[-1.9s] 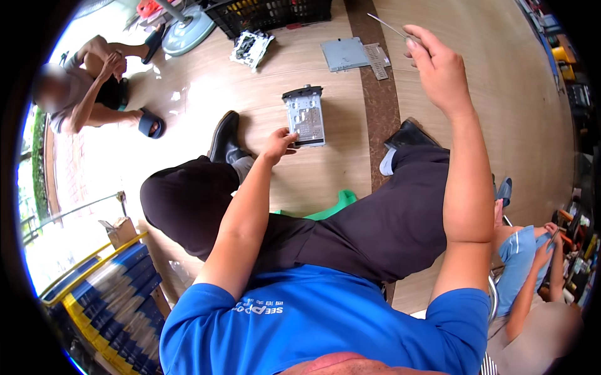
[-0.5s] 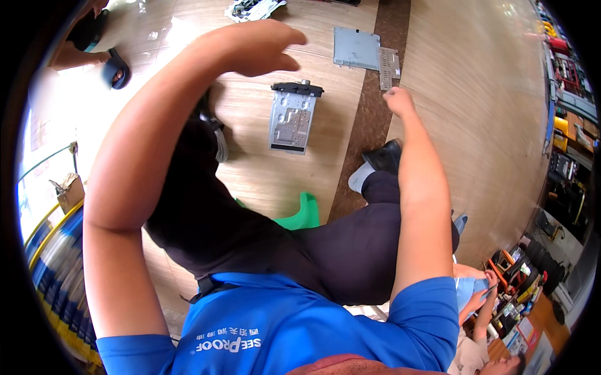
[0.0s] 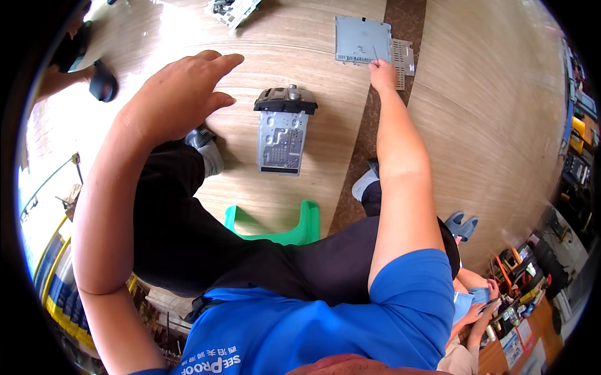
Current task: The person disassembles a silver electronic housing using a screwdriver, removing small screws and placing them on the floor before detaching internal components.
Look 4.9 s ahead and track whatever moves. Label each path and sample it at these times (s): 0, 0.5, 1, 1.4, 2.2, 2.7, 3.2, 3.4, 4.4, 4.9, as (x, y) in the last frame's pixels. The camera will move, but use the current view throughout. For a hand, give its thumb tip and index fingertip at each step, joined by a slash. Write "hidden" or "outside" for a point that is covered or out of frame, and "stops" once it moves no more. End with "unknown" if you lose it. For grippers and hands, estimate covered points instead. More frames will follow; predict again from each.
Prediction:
small screwdriver with thin metal shaft: (377, 58) (365, 52) (364, 53) (366, 51) (368, 87) (365, 220) (351, 231) (330, 235) (327, 205) (306, 151)
left hand: (220, 96)/(234, 59) (215, 98)/(231, 57) (217, 96)/(233, 57) (213, 96)/(229, 56) (264, 72)/(271, 84) (330, 228)/(296, 213) (288, 133)/(306, 162) (286, 130)/(297, 167) (278, 160)/(275, 169) (202, 78)/(230, 74)
right hand: (367, 66)/(370, 66) (362, 58)/(364, 58) (362, 59)/(364, 58) (363, 58)/(365, 58) (318, 40)/(318, 40) (323, 215)/(319, 202) (316, 196)/(307, 201) (309, 204)/(292, 218) (293, 182)/(296, 181) (303, 146)/(308, 144)

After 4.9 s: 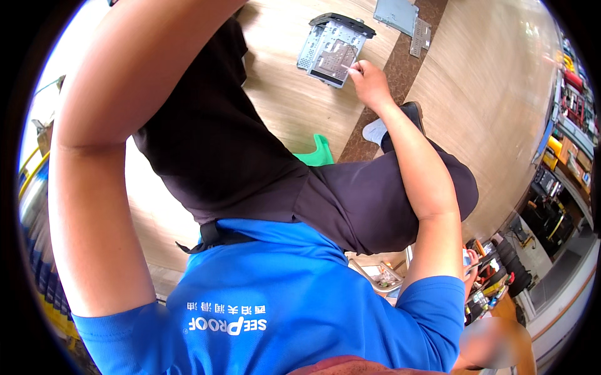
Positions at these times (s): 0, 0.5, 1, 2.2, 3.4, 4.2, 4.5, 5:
small screwdriver with thin metal shaft: (353, 69) (335, 71) (331, 72) (358, 80) (341, 79) hidden hidden hidden
left hand: outside outside outside (353, 24)/(347, 8) (351, 22)/(340, 9) stops
right hand: (352, 64)/(355, 65) (333, 75)/(336, 72) (333, 75)/(336, 72) (361, 88)/(358, 82) (347, 86)/(343, 78) (343, 87)/(342, 76) (340, 85)/(339, 72) (342, 85)/(341, 71)

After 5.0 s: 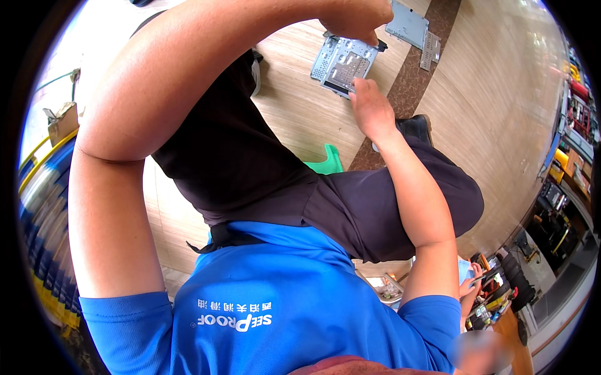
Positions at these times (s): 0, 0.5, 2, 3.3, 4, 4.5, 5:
left hand: (369, 40)/(356, 26) (370, 42)/(359, 28) (363, 46)/(365, 30) (363, 55)/(357, 37) stops

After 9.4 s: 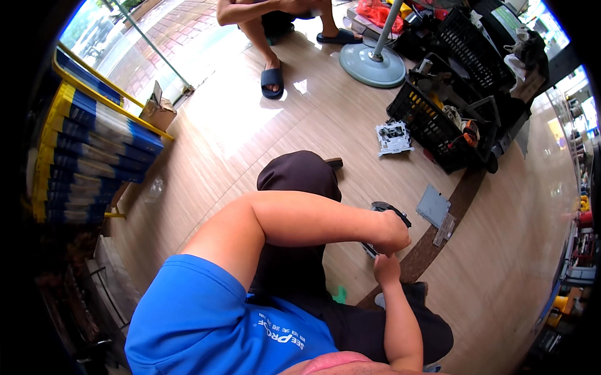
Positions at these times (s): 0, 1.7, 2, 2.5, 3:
left hand: (385, 254)/(393, 243) (388, 237)/(406, 222) (388, 235)/(408, 222) (385, 232)/(404, 218) (389, 235)/(407, 220)
right hand: (378, 256)/(380, 253) (377, 253)/(380, 252) (377, 252)/(380, 250) (379, 260)/(377, 261) (388, 265)/(389, 266)

